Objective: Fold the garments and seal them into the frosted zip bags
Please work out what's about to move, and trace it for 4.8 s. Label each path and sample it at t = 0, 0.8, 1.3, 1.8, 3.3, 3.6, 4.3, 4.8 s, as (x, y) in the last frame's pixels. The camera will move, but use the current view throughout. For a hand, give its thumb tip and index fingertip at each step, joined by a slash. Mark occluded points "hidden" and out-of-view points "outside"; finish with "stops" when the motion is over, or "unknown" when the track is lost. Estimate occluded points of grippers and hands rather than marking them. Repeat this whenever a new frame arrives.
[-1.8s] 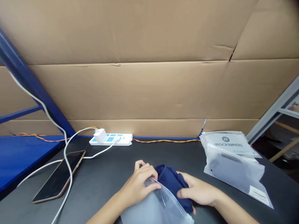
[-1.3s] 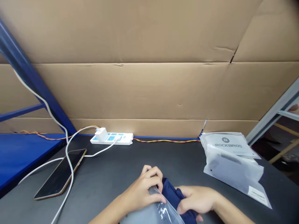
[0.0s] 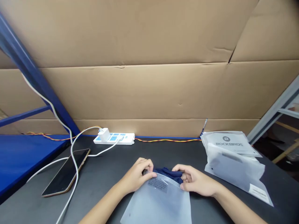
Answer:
frosted zip bag: (158, 202) (164, 202) (169, 202) (164, 200) (156, 183) (123, 178) (100, 166) (102, 166)
frosted zip bag: (238, 174) (238, 174) (238, 174) (238, 174) (238, 174) (238, 174) (233, 174) (241, 187)
left hand: (156, 173)/(151, 174) (156, 172)/(151, 175) (156, 174)/(151, 177) (150, 169)/(149, 189) (158, 175)/(162, 168) (153, 181)/(160, 176) (134, 163)/(141, 161) (150, 169)/(153, 172)
right hand: (180, 189)/(174, 175) (177, 181)/(175, 183) (176, 176)/(175, 182) (176, 177)/(180, 181) (177, 161)/(174, 163) (178, 161)/(173, 156) (217, 158)/(220, 160) (207, 163)/(207, 165)

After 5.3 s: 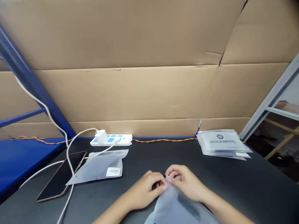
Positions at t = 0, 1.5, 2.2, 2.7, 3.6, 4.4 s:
frosted zip bag: (178, 208) (156, 190) (164, 194) (163, 193) (96, 161) (97, 161)
navy blue garment: hidden hidden hidden hidden (178, 172) (170, 187)
left hand: (166, 187)/(167, 190) (143, 155)/(144, 161) (150, 161)/(151, 168) (152, 164)/(153, 169) (88, 147)/(87, 143) (169, 190)/(167, 186)
right hand: (168, 179)/(167, 178) (172, 179)/(166, 180) (170, 191)/(163, 188) unknown

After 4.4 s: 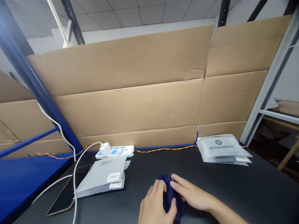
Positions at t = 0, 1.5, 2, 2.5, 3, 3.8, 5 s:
navy blue garment: (169, 196) (178, 190) (179, 191) (181, 192) (172, 185) (173, 186) (176, 197)
left hand: (169, 200)/(167, 196) (149, 185)/(150, 182) unknown
right hand: (171, 181)/(174, 189) (210, 186)/(212, 189) unknown

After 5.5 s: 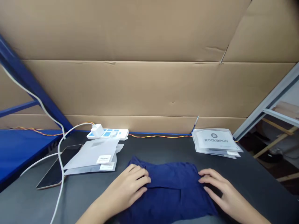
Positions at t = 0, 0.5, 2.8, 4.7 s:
frosted zip bag: (93, 154) (93, 154) (93, 154) (149, 193)
navy blue garment: (171, 190) (164, 188) (175, 188) (173, 158)
left hand: (144, 187)/(150, 187) (120, 197)/(121, 200) (178, 208)/(184, 195) (157, 177)/(160, 172)
right hand: (209, 190)/(203, 187) (214, 199)/(208, 190) (188, 204)/(184, 193) (178, 153)/(176, 151)

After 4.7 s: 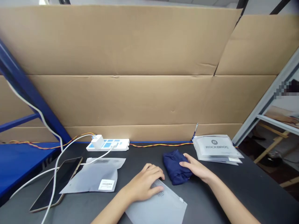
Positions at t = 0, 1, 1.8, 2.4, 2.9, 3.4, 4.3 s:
frosted zip bag: (156, 205) (158, 202) (158, 208) (159, 207) (152, 208) (154, 195) (164, 205)
navy blue garment: (177, 167) (170, 173) (174, 186) (171, 186) (169, 192) (161, 171) hidden
left hand: (163, 187)/(165, 182) (155, 177)/(157, 180) (161, 182)/(158, 183) (160, 181)/(157, 182) (159, 185)/(155, 186) (149, 164)/(147, 169) (153, 183)/(149, 186)
right hand: (182, 161)/(180, 159) (175, 175)/(170, 162) (173, 184)/(164, 180) (168, 188)/(167, 179) (164, 185)/(166, 183) (173, 189)/(168, 172) (187, 197)/(174, 195)

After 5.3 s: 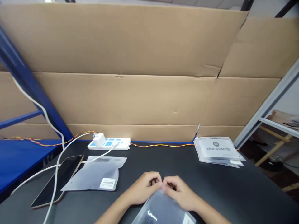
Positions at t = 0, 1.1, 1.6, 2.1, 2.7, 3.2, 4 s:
frosted zip bag: (163, 210) (128, 176) (91, 176) (97, 164) stops
right hand: (162, 187)/(167, 195) (148, 153)/(147, 149) (120, 162)/(124, 155) (180, 167)/(178, 171) (174, 161)/(170, 152) (173, 160)/(169, 153) (181, 161)/(173, 157)

